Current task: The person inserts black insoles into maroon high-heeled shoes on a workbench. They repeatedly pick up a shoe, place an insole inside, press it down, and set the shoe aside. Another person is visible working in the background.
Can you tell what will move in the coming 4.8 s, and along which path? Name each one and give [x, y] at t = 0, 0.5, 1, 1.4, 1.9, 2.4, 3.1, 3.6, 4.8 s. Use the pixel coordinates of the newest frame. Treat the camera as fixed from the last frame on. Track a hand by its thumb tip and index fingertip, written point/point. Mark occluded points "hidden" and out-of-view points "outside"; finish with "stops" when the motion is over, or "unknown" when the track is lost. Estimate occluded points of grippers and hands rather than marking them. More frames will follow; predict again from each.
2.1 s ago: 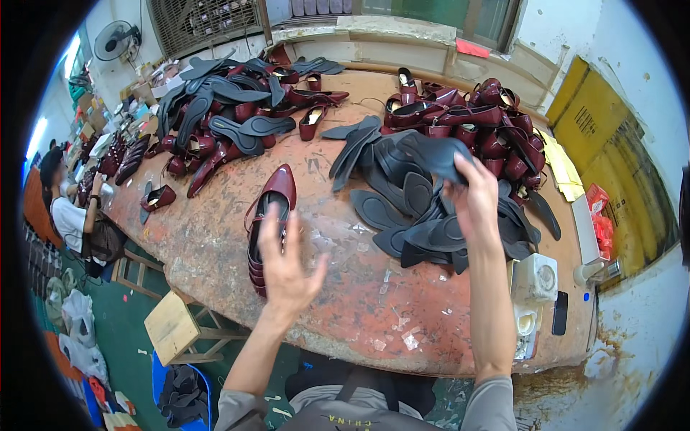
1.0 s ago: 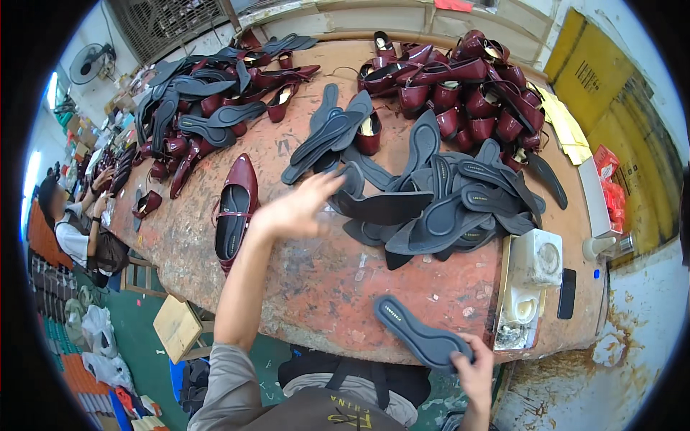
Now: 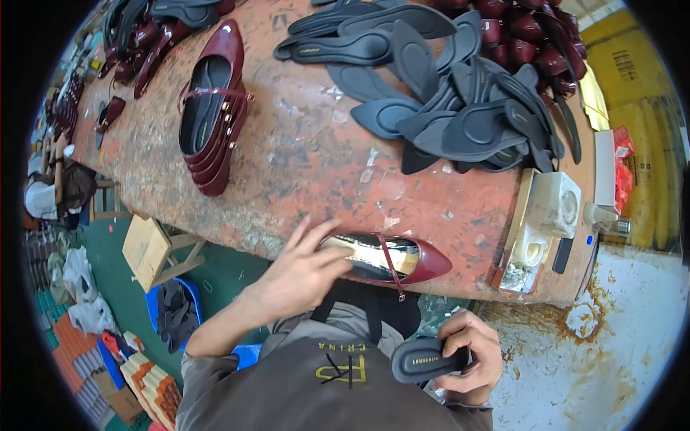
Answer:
maroon pointed shoe: [386, 260] [376, 248] [370, 248] [381, 253] [423, 228] [420, 216] [423, 203] [377, 260] [212, 144]
black insole: [431, 360] [387, 266] [370, 251] [373, 251] [408, 251] [418, 218] [385, 244] [362, 261] hidden
stack of nested maroon shoes: [213, 110] [213, 110] [213, 110] [213, 110] [213, 110] [213, 110] [213, 110] [213, 110] [266, 156]
left hand: [330, 280]/[343, 267] [322, 257]/[314, 226] [336, 282]/[329, 246] [336, 279]/[331, 251] [388, 312]/[392, 293] [398, 295]/[405, 270] [413, 299]/[408, 268] [348, 282]/[374, 258] [229, 174]/[214, 157]
right hand: [425, 372]/[442, 352] [387, 292]/[389, 278] [365, 274]/[364, 261] [388, 270]/[416, 254] [407, 261]/[419, 246] [368, 285]/[417, 235] [372, 213]/[417, 201] [363, 322]/[372, 279] [247, 200]/[251, 193]

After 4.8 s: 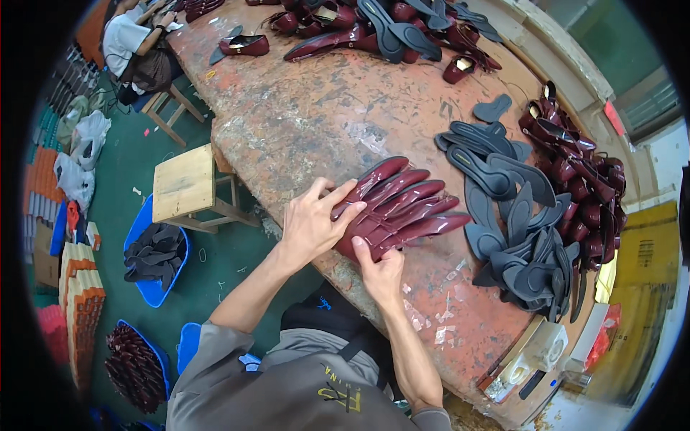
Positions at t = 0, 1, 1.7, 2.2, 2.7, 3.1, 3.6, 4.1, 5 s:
maroon pointed shoe: [372, 181] [319, 85] [306, 94] stops
stack of nested maroon shoes: [397, 218] [319, 116] [294, 136] stops
maroon pointed shoe: hidden hidden hidden hidden hidden [599, 227] [543, 265] [436, 313] [427, 308]
black insole: hidden hidden [410, 201] [482, 346] [455, 348] [453, 344] [470, 356] [492, 373] [423, 317]
black insole: hidden hidden [422, 157] [418, 181] [413, 205] stops
maroon pointed shoe: hidden hidden hidden hidden hidden hidden [522, 243] [500, 234] [500, 234]
left hand: [360, 210]/[351, 184] [283, 165]/[279, 144] [417, 183]/[411, 179] [506, 199]/[508, 153] [577, 253]/[591, 231] [594, 239]/[602, 209] [480, 284]/[502, 268] [401, 339]/[422, 329] [390, 331]/[390, 299]
right hand: [357, 239]/[358, 234] [266, 149]/[273, 138] [385, 251]/[381, 238] [492, 342]/[493, 333] [456, 348]/[463, 346] [455, 344]/[462, 342] [461, 349]/[479, 356] [469, 387]/[491, 383] [409, 328]/[412, 316]

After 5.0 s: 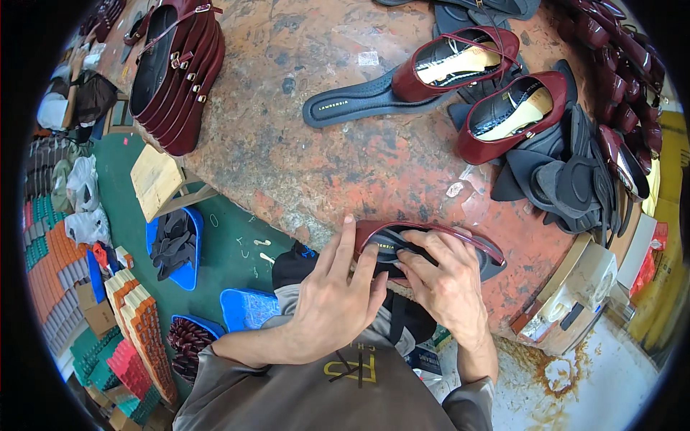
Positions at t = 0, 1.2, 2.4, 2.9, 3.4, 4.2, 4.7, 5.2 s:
maroon pointed shoe: [426, 242] [481, 222] [447, 273] [272, 42] [272, 57] stops
black insole: [420, 256] hidden [433, 259] [266, 49] [255, 62] stops
maroon pointed shoe: [456, 64] [456, 64] [456, 64] [456, 64] [453, 70] [442, 283] [434, 272] [431, 269]
black insole: [367, 101] [367, 101] [367, 101] [339, 84] [380, 249] [473, 352] [430, 284] [428, 282]
left hand: [377, 281]/[367, 240] [440, 299]/[452, 262] [396, 275]/[427, 257] [272, 85]/[254, 48] [419, 114]/[398, 58] [409, 296]/[437, 281] [374, 294]/[368, 246] [376, 297]/[373, 260]
right hand: [404, 272]/[406, 256] [412, 251]/[480, 217] [425, 318]/[441, 281] [355, 98]/[353, 79] [379, 262]/[372, 246] [457, 363]/[484, 357] [408, 298]/[413, 285] [399, 288]/[403, 276]

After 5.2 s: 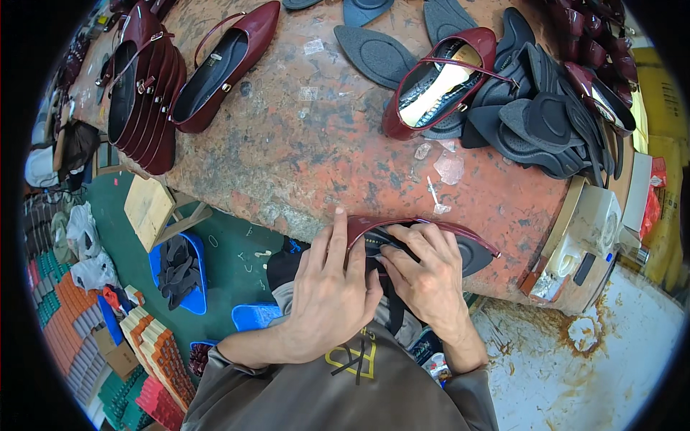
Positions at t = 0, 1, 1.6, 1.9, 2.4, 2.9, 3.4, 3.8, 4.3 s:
maroon pointed shoe: [415, 237] [463, 208] [466, 192] [471, 194] [428, 266] [226, 9] [218, 51] stops
black insole: [415, 251] [456, 237] [439, 241] [430, 244] [414, 247] [215, 25] [207, 61] stops
maroon pointed shoe: [440, 83] [440, 83] [440, 83] [440, 83] [440, 83] [440, 83] [352, 88] [420, 51] [420, 51]
black insole: hidden hidden hidden hidden hidden hidden [389, 158] [511, 219] [514, 270]
black insole: [376, 58] [376, 58] [376, 58] [376, 58] [376, 58] [374, 47] [246, 129] [325, 61] [359, 72]
black insole: hidden hidden hidden hidden hidden hidden [366, 139] [450, 158] [460, 240]
left hand: [367, 278]/[356, 239] [427, 295]/[433, 270] [429, 285]/[429, 264] [434, 296]/[439, 264] [366, 258]/[419, 230] [225, 78]/[211, 73] [315, 129]/[308, 94] [364, 126]/[362, 82] [426, 208]/[424, 191]
right hand: [388, 264]/[389, 251] [399, 294]/[444, 249] [396, 235]/[455, 198] [413, 200]/[461, 192] [350, 294]/[375, 239] [347, 91]/[365, 52] [429, 196]/[441, 170] [543, 274]/[549, 261] [563, 310]/[560, 306]

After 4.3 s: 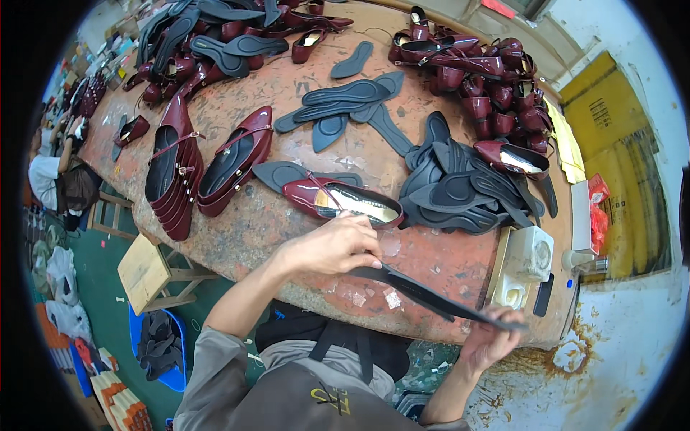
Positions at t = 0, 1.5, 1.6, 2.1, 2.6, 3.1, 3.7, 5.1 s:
maroon pointed shoe: [343, 203] [357, 280] [374, 312] [372, 305] [367, 301] [374, 308] [413, 280] [386, 282]
black insole: [447, 302] [399, 343] [415, 342] [388, 299] [368, 293] [367, 294] [400, 294] [371, 281]
black insole: [399, 287] [403, 190] stops
left hand: [373, 270]/[371, 260] [312, 315]/[315, 296] [319, 329]/[335, 309] [331, 303]/[330, 277] [342, 333]/[329, 296] [343, 333]/[333, 308] [380, 355]/[380, 339] [355, 309]/[367, 279]
right hand: [504, 323]/[502, 322] [400, 374]/[415, 358] [415, 378]/[433, 362] [391, 338]/[394, 323] [361, 326]/[361, 314] [382, 320]/[408, 303] [391, 327]/[405, 306] [348, 344]/[378, 301]

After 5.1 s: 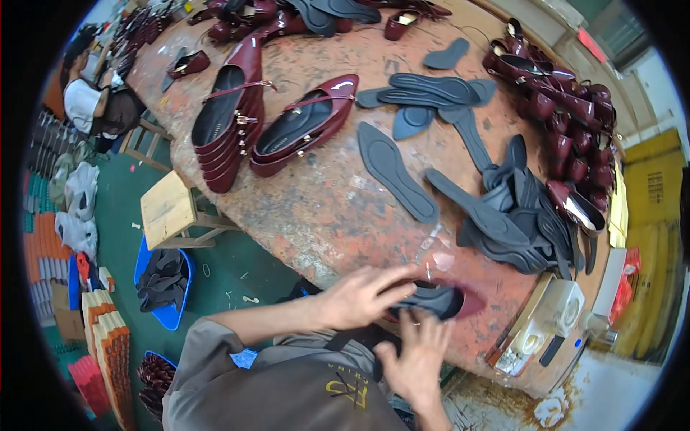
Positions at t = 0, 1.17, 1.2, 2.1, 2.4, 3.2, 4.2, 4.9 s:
maroon pointed shoe: [433, 300] [280, 120] stops
black insole: [426, 298] [272, 129] stops
maroon pointed shoe: [576, 207] [576, 207] [576, 207] [438, 328] [412, 321] [413, 312] [453, 305] [458, 299]
black insole: [397, 172] [395, 279] [402, 294] [499, 401] [449, 349] [423, 319] [452, 308] [429, 309]
left hand: [387, 313]/[410, 288] [361, 180]/[353, 146] [414, 193]/[419, 152] [384, 337]/[401, 325] [381, 331]/[395, 300] [364, 333]/[370, 303] [406, 363]/[417, 346] [412, 365]/[419, 347]
right hand: [370, 346]/[411, 310] [405, 305]/[401, 284] [409, 322]/[403, 302] [505, 406]/[500, 391] [435, 365]/[453, 354] [385, 332]/[396, 314] [396, 326]/[450, 305] [412, 301]/[449, 303]

